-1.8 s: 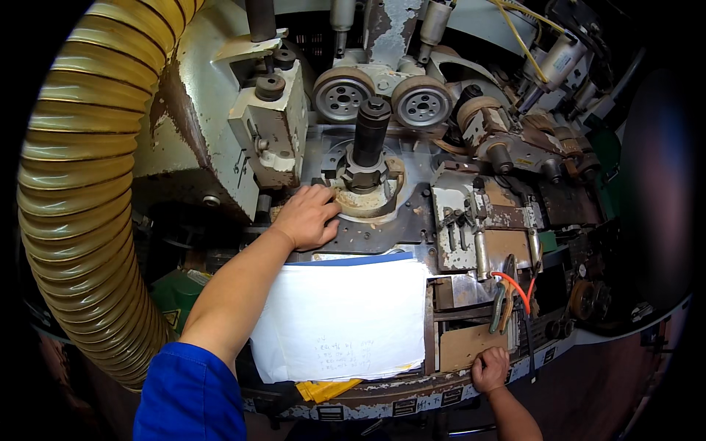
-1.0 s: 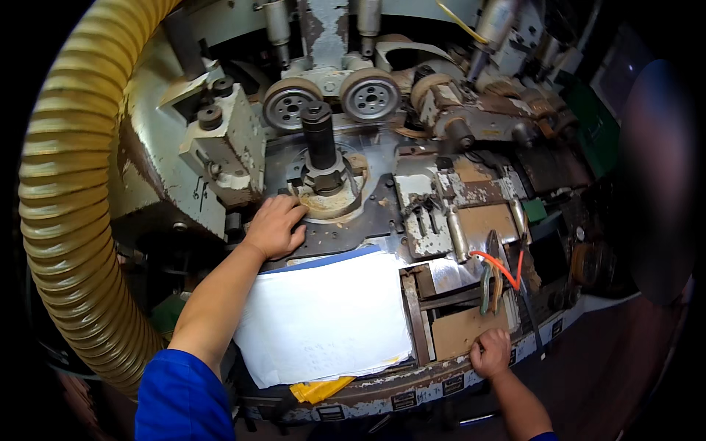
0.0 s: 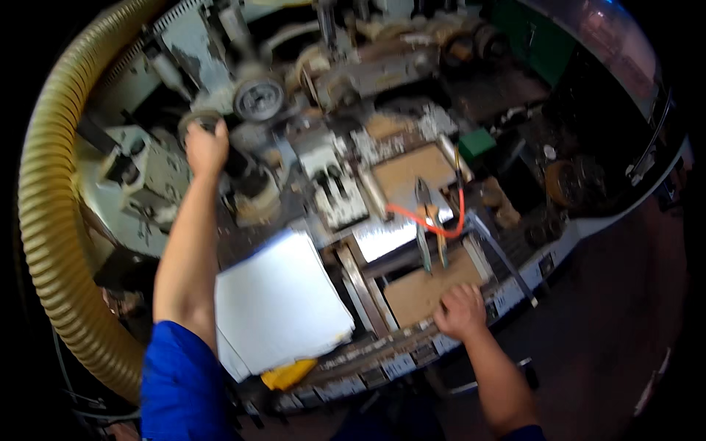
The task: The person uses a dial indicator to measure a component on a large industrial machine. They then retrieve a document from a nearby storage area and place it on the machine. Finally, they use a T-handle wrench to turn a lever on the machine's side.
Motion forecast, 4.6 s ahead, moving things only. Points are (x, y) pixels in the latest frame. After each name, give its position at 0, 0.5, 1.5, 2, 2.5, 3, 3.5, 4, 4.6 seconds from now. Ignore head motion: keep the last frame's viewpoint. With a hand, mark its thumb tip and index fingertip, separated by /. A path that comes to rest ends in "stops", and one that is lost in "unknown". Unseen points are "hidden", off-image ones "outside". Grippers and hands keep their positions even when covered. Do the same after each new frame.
left hand: (223, 123)/(201, 126) (358, 394)/(363, 372) (334, 396)/(341, 374) (332, 397)/(340, 374) (330, 398)/(338, 373) (328, 396)/(337, 373) (329, 395)/(338, 372) (371, 403)/(369, 384) (386, 392)/(384, 374)
right hand: (440, 304)/(448, 304) (441, 298)/(447, 298) (449, 295)/(454, 294) stops

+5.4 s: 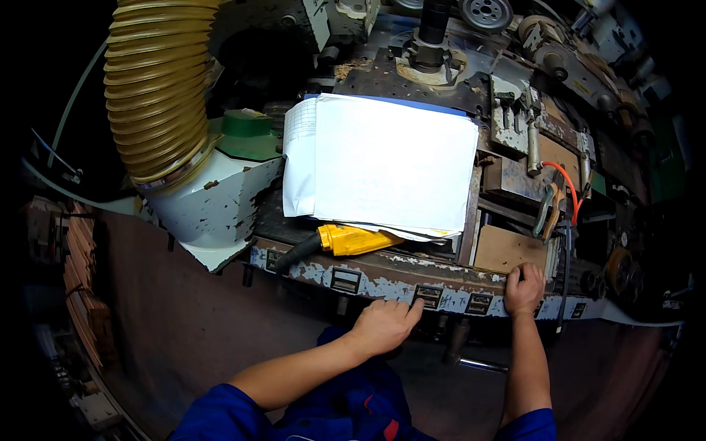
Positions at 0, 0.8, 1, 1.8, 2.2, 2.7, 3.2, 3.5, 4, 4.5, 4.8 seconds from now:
steel crank wrench with black grip: (485, 366) (485, 366) (485, 366) (493, 369) (453, 383) (436, 390) (446, 375) (444, 379) (441, 384) (449, 377) (432, 390)
left hand: (410, 322)/(420, 301) (376, 300)/(395, 260) stops
right hand: (517, 269)/(520, 272) (516, 267)/(519, 269) (522, 271)/(526, 270) (476, 358)/(483, 355) (426, 370)/(435, 368) (415, 363)/(423, 364) (423, 361)/(432, 360) (417, 361)/(427, 361) (414, 364)/(424, 365) (423, 361)/(434, 360) (409, 362)/(418, 365)

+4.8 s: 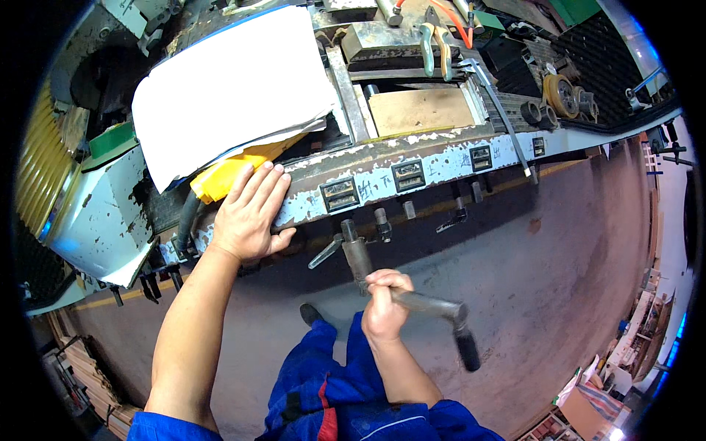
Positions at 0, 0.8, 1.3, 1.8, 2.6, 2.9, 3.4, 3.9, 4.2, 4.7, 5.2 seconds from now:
steel crank wrench with black grip: (415, 301) (394, 309) (328, 314) (312, 288) (412, 260) (357, 319) (365, 275) (346, 276) (310, 295) (309, 299) (310, 304)
right hand: (373, 283)/(383, 281) (432, 319)/(402, 292) (297, 380)/(294, 375) (265, 316)/(273, 313) (442, 262)/(446, 263) (379, 372)/(357, 378) (342, 276)/(352, 269) (303, 288)/(320, 274) (257, 349)/(266, 330) (256, 364)/(263, 346) (262, 368)/(265, 360)

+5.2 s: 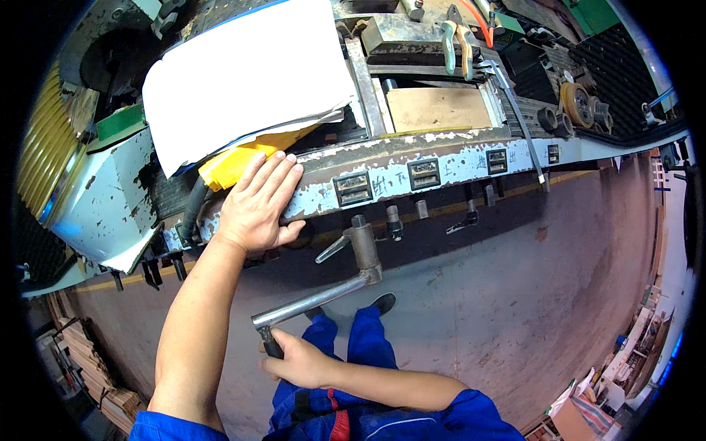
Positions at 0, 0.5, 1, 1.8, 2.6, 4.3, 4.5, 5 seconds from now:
steel crank wrench with black grip: (316, 300) (319, 282) (321, 305) (310, 291) (313, 288) (248, 331) (268, 339) (253, 334)
left hand: (297, 219)/(297, 164) (299, 218)/(297, 163) (297, 219)/(297, 165) (299, 221)/(299, 165) (305, 220)/(302, 166) (209, 220)/(197, 186) stops
right hand: (262, 362)/(265, 354) (269, 318)/(279, 305) (265, 375)/(276, 367) (342, 266)/(310, 279) (380, 260)/(365, 249) (315, 284)/(286, 279) (315, 282)/(283, 278) (310, 278)/(278, 275)

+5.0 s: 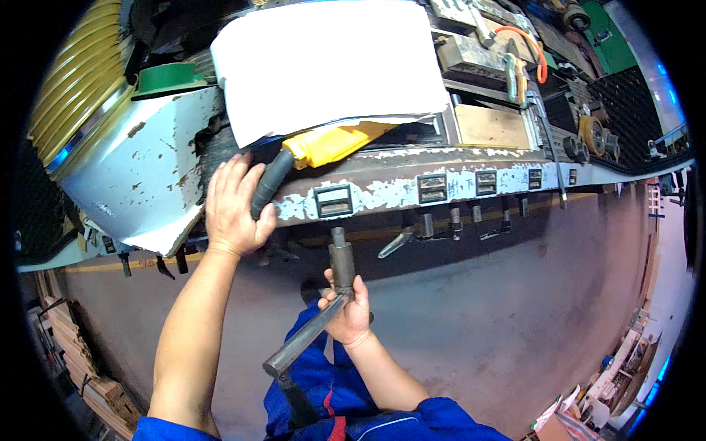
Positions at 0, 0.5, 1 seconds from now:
right hand: (361, 274)/(330, 270) (396, 246)/(390, 236) (379, 237)/(388, 233)

